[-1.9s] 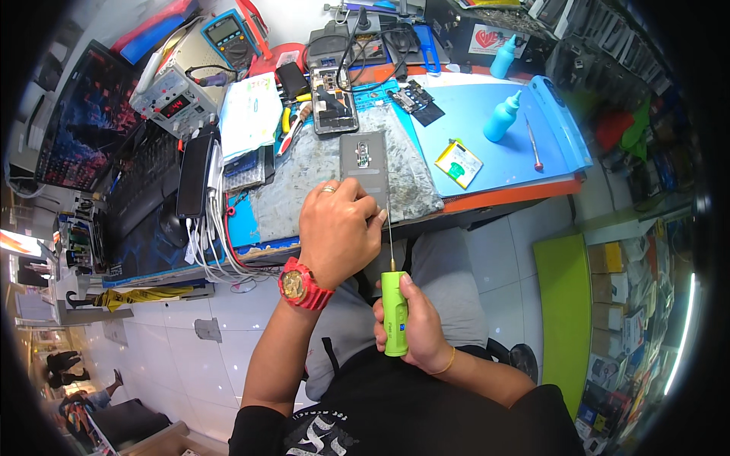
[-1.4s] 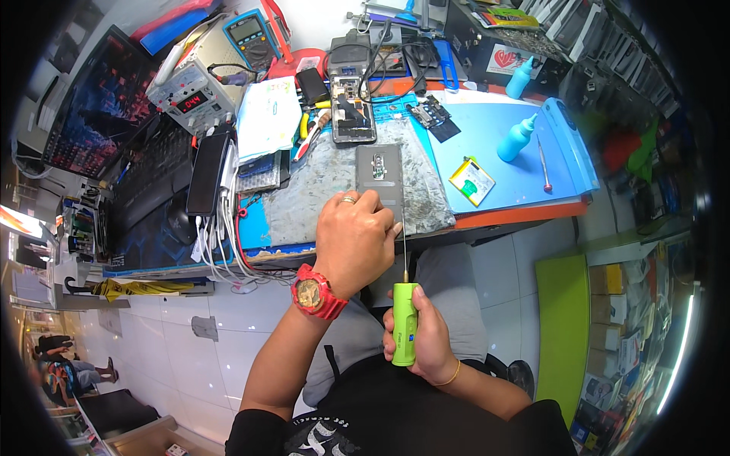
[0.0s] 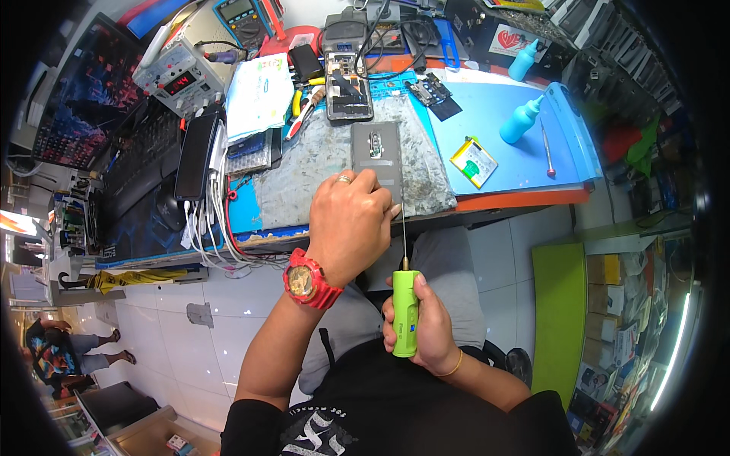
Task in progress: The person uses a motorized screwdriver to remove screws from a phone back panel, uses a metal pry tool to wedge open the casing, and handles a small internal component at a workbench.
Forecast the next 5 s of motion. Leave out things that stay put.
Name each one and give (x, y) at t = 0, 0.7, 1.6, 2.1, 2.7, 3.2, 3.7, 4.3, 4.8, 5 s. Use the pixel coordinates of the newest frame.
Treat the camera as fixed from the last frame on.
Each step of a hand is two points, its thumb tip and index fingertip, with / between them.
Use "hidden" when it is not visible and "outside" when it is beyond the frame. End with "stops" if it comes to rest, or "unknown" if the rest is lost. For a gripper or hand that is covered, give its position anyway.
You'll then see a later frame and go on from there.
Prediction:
green motorized screwdriver: (405, 304) (415, 304) (411, 308) (419, 303) (414, 309) (413, 304) (415, 302) (416, 299) (428, 289) (440, 290)
right hand: (423, 274)/(387, 284) (433, 273)/(397, 279) (427, 276)/(391, 289) (433, 271)/(395, 284) (428, 276)/(391, 291) (430, 271)/(392, 285) (429, 271)/(394, 283) (431, 267)/(395, 280) (445, 256)/(406, 270) (456, 256)/(415, 268)

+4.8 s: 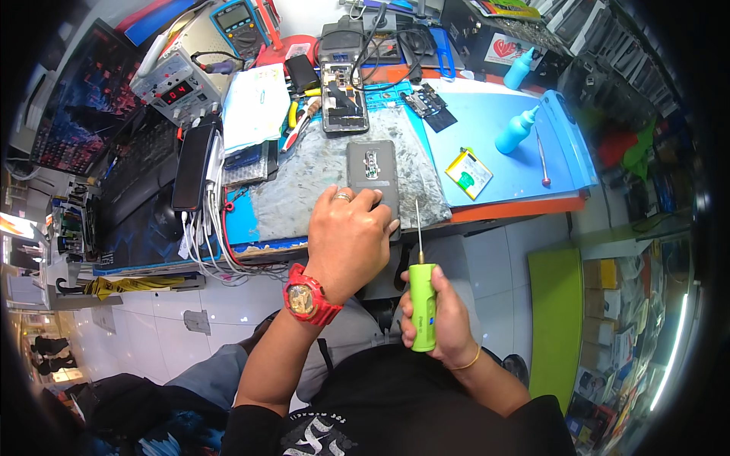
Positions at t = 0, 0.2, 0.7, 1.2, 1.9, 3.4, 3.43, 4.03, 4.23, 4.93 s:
green motorized screwdriver: (423, 299) (435, 300) (412, 316) (413, 316) (414, 313) (431, 309) (430, 310) (411, 314) stops
right hand: (440, 267)/(401, 280) (450, 267)/(410, 279) (426, 283)/(388, 298) (429, 281)/(389, 296) (428, 280)/(391, 293) (446, 279)/(407, 289) (446, 279)/(408, 290) (423, 282)/(387, 297) (427, 280)/(389, 294) (432, 280)/(394, 291)

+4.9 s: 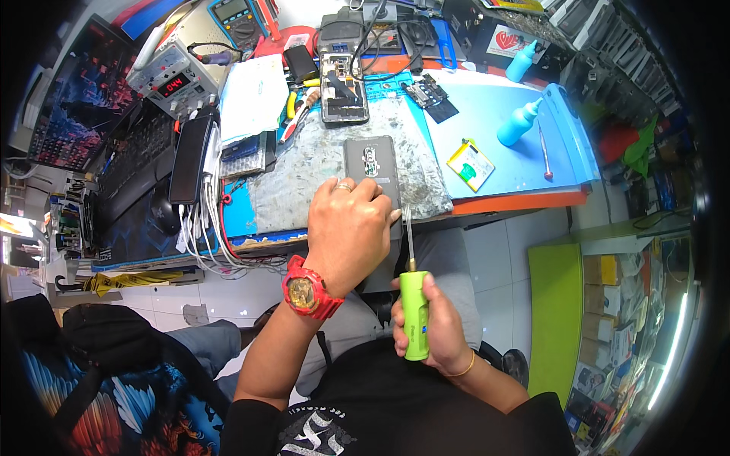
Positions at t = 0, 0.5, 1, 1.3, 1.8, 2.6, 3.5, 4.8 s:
green motorized screwdriver: (414, 307) (412, 311) (421, 308) (417, 307) (423, 299) (435, 279) (419, 306) (416, 310)
right hand: (433, 273)/(394, 284) (425, 279)/(389, 293) (434, 275)/(396, 290) (430, 274)/(393, 289) (439, 267)/(401, 279) (445, 239)/(409, 264) (431, 275)/(395, 290) (430, 276)/(393, 292)

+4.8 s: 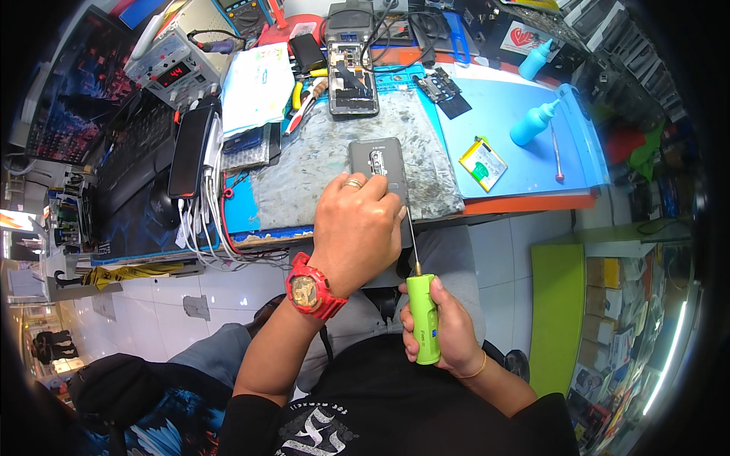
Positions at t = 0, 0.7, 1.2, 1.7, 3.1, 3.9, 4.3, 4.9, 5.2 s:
green motorized screwdriver: (423, 310) (424, 308) (424, 310) (424, 310) (420, 300) (428, 300) (430, 301) (436, 294) (437, 309)
right hand: (439, 276)/(400, 291) (444, 275)/(406, 284) (437, 279)/(404, 291) (438, 279)/(404, 291) (434, 269)/(400, 280) (439, 268)/(407, 280) (442, 268)/(408, 282) (445, 261)/(414, 275) (443, 277)/(415, 293)

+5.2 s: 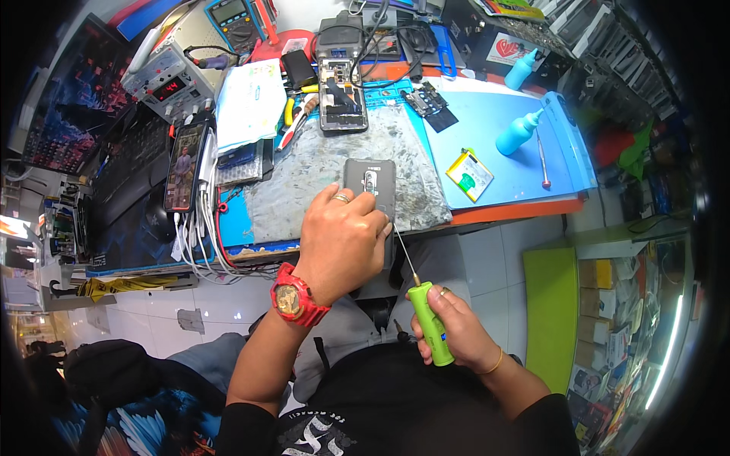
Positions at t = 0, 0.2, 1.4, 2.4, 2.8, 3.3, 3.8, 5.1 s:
green motorized screwdriver: (428, 317) (428, 319) (428, 304) (406, 312) (405, 311) (408, 310) (411, 316) (408, 319)
right hand: (433, 285)/(406, 302) (433, 287)/(406, 305) (435, 271)/(405, 289) (415, 283)/(395, 301) (415, 281)/(396, 298) (417, 281)/(392, 294) (422, 285)/(392, 299) (415, 292)/(396, 305)

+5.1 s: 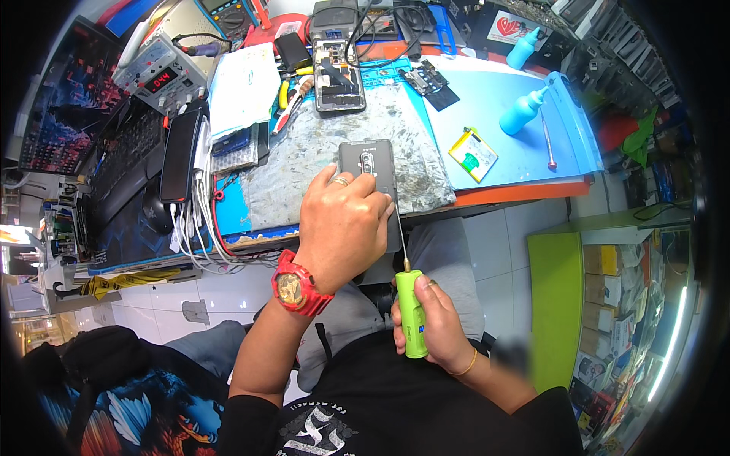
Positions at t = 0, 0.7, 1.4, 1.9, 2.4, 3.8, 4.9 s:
green motorized screwdriver: (412, 306) (413, 309) (411, 305) (410, 301) (406, 300) (410, 301) (406, 275)
left hand: (388, 205)/(380, 210) (382, 208)/(383, 203) (383, 206)/(380, 205) (384, 215)/(384, 206) (384, 214)/(385, 206) (378, 218)/(381, 212) (376, 211)/(378, 197)

